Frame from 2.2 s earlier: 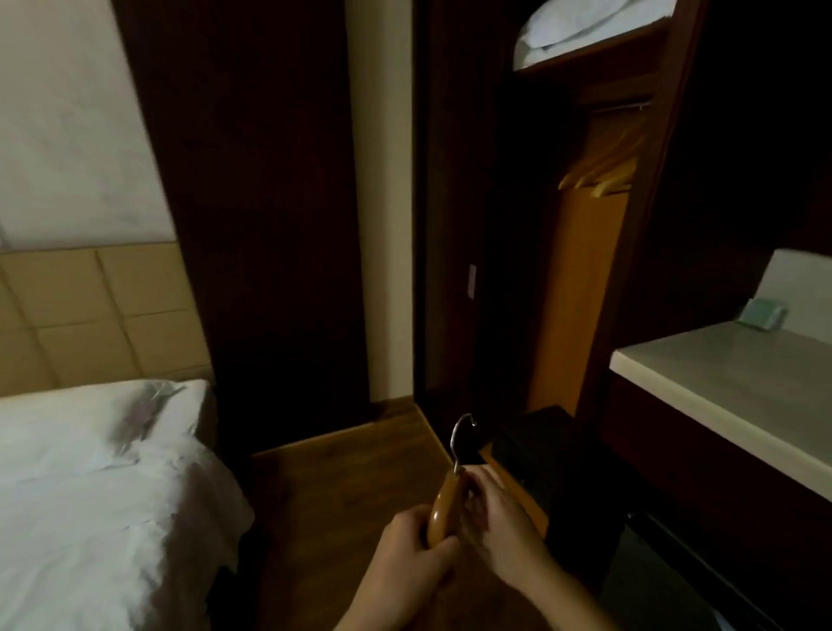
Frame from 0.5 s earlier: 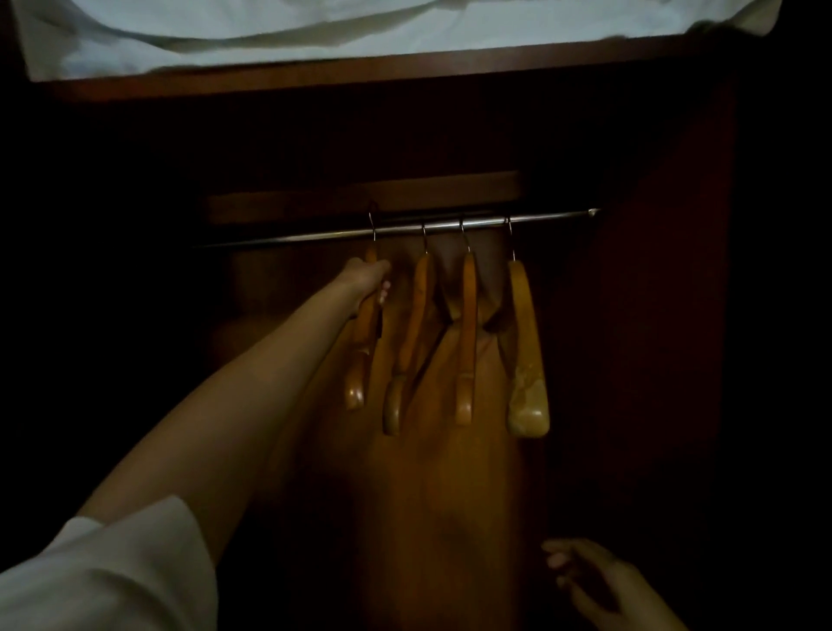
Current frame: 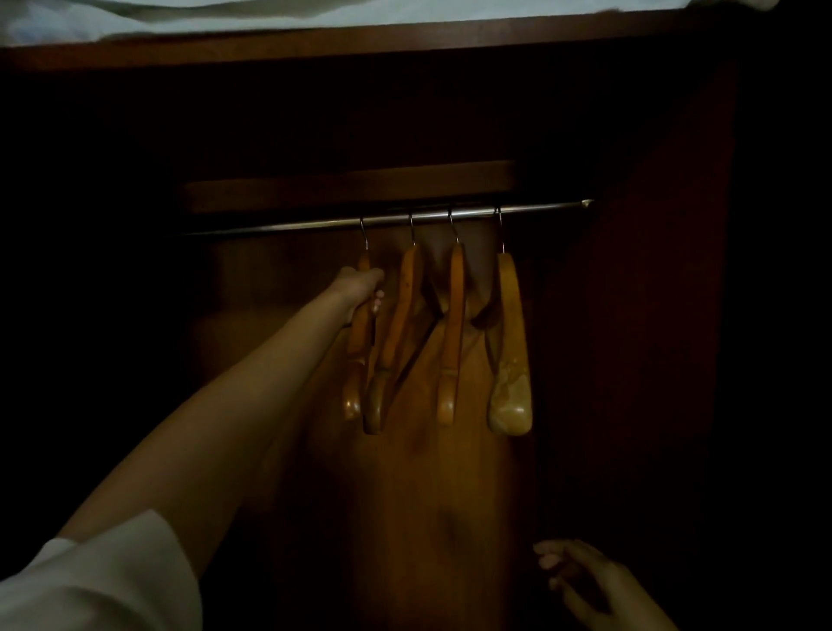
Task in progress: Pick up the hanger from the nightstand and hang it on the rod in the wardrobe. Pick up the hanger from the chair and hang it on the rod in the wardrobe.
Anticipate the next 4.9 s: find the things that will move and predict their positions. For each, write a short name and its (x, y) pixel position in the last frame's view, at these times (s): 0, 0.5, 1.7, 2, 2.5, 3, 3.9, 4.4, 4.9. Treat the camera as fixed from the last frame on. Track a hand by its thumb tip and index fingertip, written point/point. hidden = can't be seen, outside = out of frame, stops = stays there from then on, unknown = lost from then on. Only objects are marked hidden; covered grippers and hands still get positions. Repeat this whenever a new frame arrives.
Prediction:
slim brown wooden hanger: (359, 332) (368, 348) hidden hidden hidden hidden hidden hidden hidden
left hand: (381, 277)/(378, 281) (402, 265)/(373, 271) unknown
right hand: (569, 601)/(544, 593) (558, 611)/(533, 572) unknown

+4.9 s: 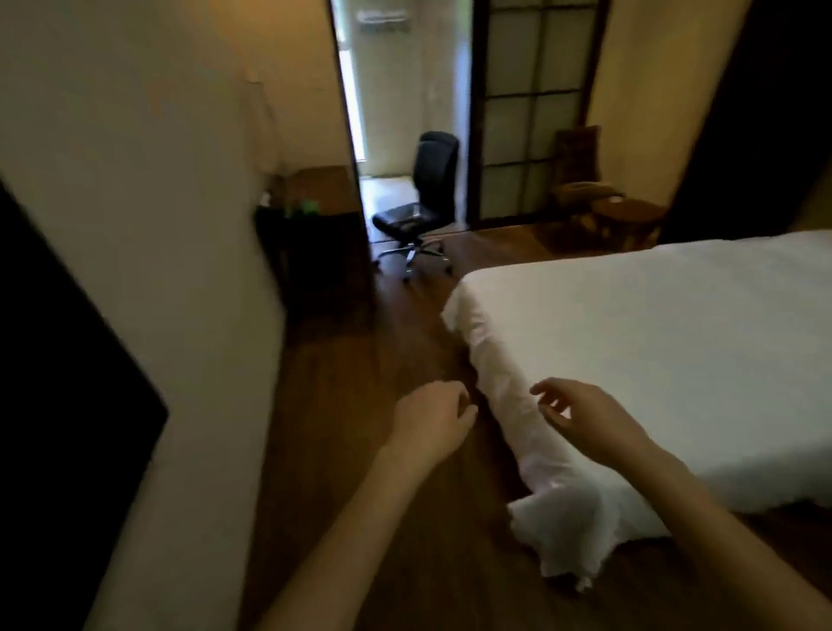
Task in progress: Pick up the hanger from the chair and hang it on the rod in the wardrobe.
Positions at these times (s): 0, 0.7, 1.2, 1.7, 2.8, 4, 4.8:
slim wooden hanger with crossbar: (406, 217) (406, 217) (406, 217) (406, 217) (415, 207) (434, 183) (517, 166)
left hand: (479, 402)/(470, 399) (338, 231)/(336, 233) (340, 195)/(340, 198) (370, 183)/(370, 186) (413, 196)/(413, 194) (431, 169)/(432, 168) (500, 140)/(502, 141)
right hand: (541, 408)/(529, 393) (366, 237)/(358, 232) (356, 195)/(353, 193) (381, 186)/(380, 185) (421, 189)/(423, 190) (431, 162)/(430, 162) (513, 142)/(509, 147)

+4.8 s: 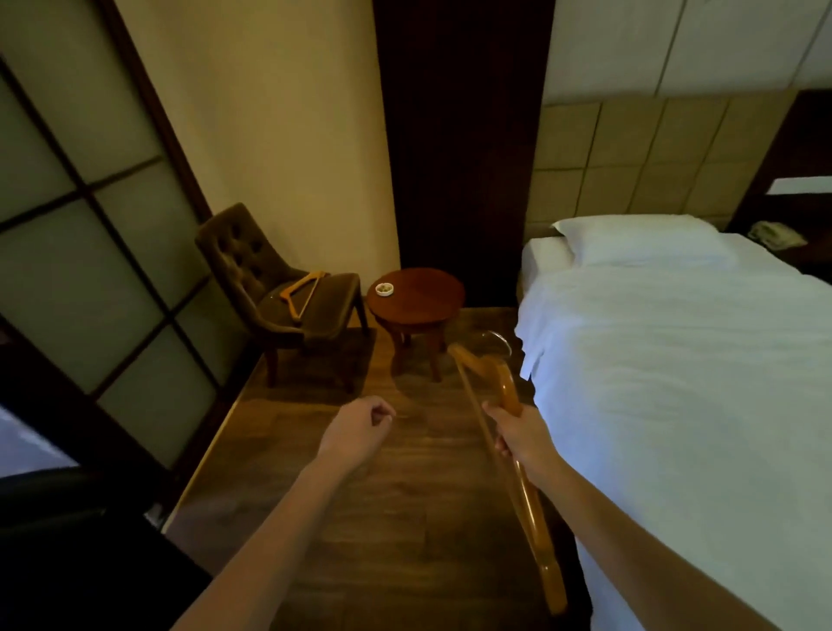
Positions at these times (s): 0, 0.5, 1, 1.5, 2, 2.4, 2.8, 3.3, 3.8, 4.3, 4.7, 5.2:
slim wooden hanger with crossbar: (514, 436) (417, 361) (378, 303) (351, 254) (335, 250) (335, 256) (344, 259) (350, 216) (293, 185) (233, 215) (209, 295) (252, 475)
wide orange wooden hanger: (299, 291) (299, 291) (299, 291) (299, 291) (299, 291) (299, 289) (303, 298) (278, 253) (243, 189) (207, 227) (265, 305) (390, 377)
left hand: (388, 416)/(395, 412) (320, 366)/(325, 362) (290, 298)/(293, 301) (282, 254)/(282, 255) (282, 270)/(277, 276) (287, 286)/(283, 293) (296, 294)/(295, 300) unknown
right hand: (486, 403)/(488, 422) (396, 348)/(398, 361) (355, 282)/(359, 288) (331, 233)/(332, 236) (315, 232)/(313, 233) (314, 242)/(312, 240) (323, 248)/(322, 246) (341, 206)/(342, 206) (282, 173)/(285, 173) (222, 206)/(232, 203) (215, 275)/(225, 273) (296, 395)/(298, 396)

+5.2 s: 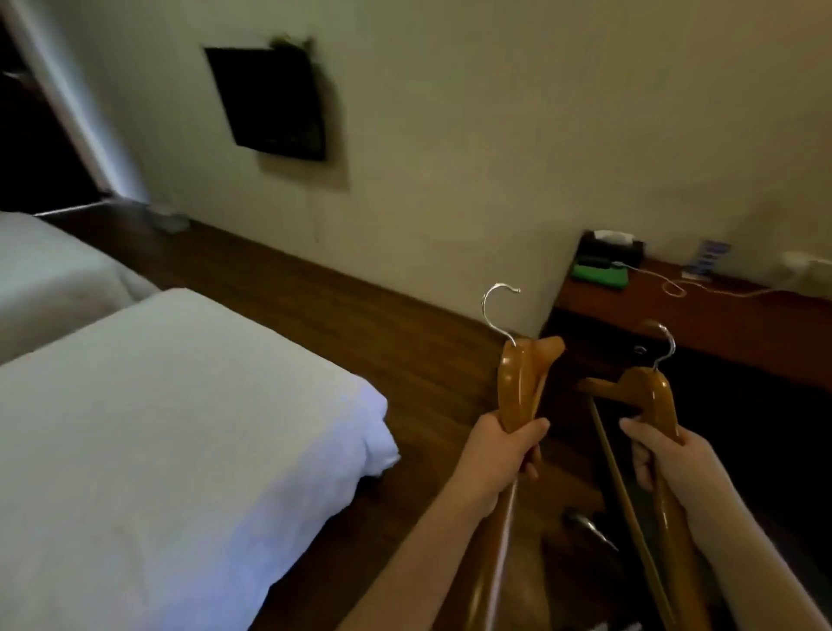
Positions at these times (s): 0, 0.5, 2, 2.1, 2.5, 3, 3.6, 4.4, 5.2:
slim wooden hanger with crossbar: (657, 449) (437, 269) hidden (256, 121) (235, 119) (203, 112) (143, 108) (54, 97) outside
wide orange wooden hanger: (514, 429) (339, 294) hidden (196, 145) (180, 140) (157, 129) (111, 126) (38, 119) outside
left hand: (547, 424)/(543, 438) (357, 268)/(360, 285) unknown
right hand: (627, 427)/(626, 439) (418, 272)/(426, 284) unknown

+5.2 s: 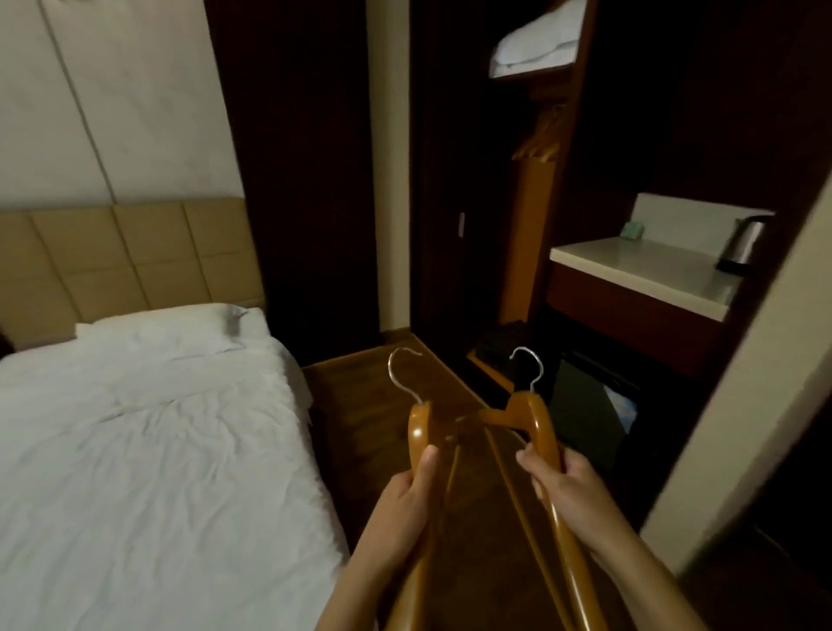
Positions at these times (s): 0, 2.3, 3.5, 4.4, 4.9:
slim wooden hanger with crossbar: (546, 468) hidden hidden (539, 141) (533, 141)
wide orange wooden hanger: (421, 488) hidden hidden (521, 142) (516, 149)

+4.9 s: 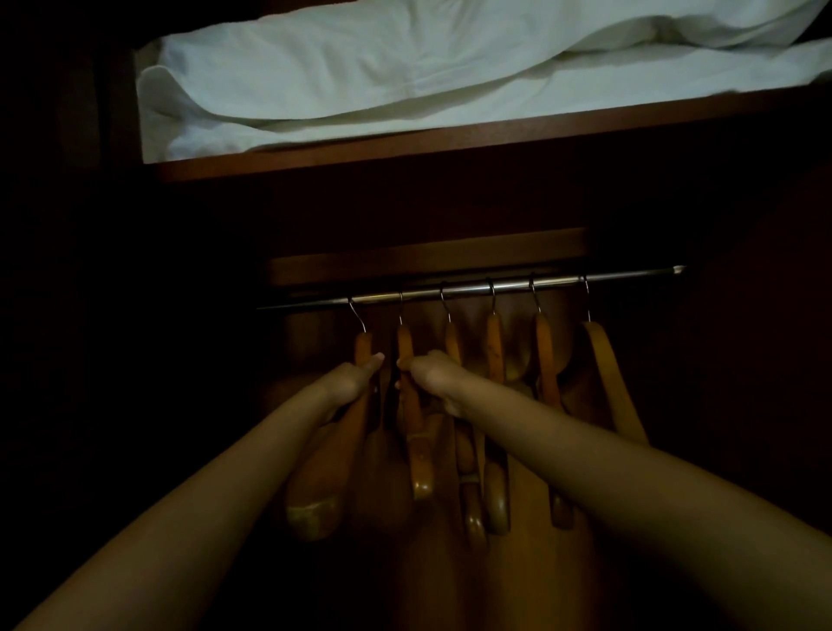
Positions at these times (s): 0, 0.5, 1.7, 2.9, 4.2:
slim brown wooden hanger: (465, 442) (465, 442) (496, 429) (561, 428) (546, 427)
slim wooden hanger with crossbar: (412, 410) (394, 417) (457, 424) (524, 416) (513, 409)
wide orange wooden hanger: (335, 449) (350, 454) (424, 457) (492, 452) (482, 448)
slim dark-tipped wooden hanger: (495, 442) (495, 442) (495, 442) (575, 420) (560, 418)
slim orange wooden hanger: (550, 390) (550, 390) (550, 390) (626, 414) (611, 433)
wide pale wooden hanger: (619, 390) (619, 390) (634, 450) (640, 448) (620, 449)
left hand: (382, 353)/(384, 391) (376, 337)/(399, 385) (441, 341)/(448, 334) (506, 335)/(507, 331) (528, 363)/(507, 373)
right hand: (399, 359)/(404, 369) (422, 337)/(435, 333) (586, 342)/(587, 330) (574, 339)/(563, 330) (559, 358)/(563, 343)

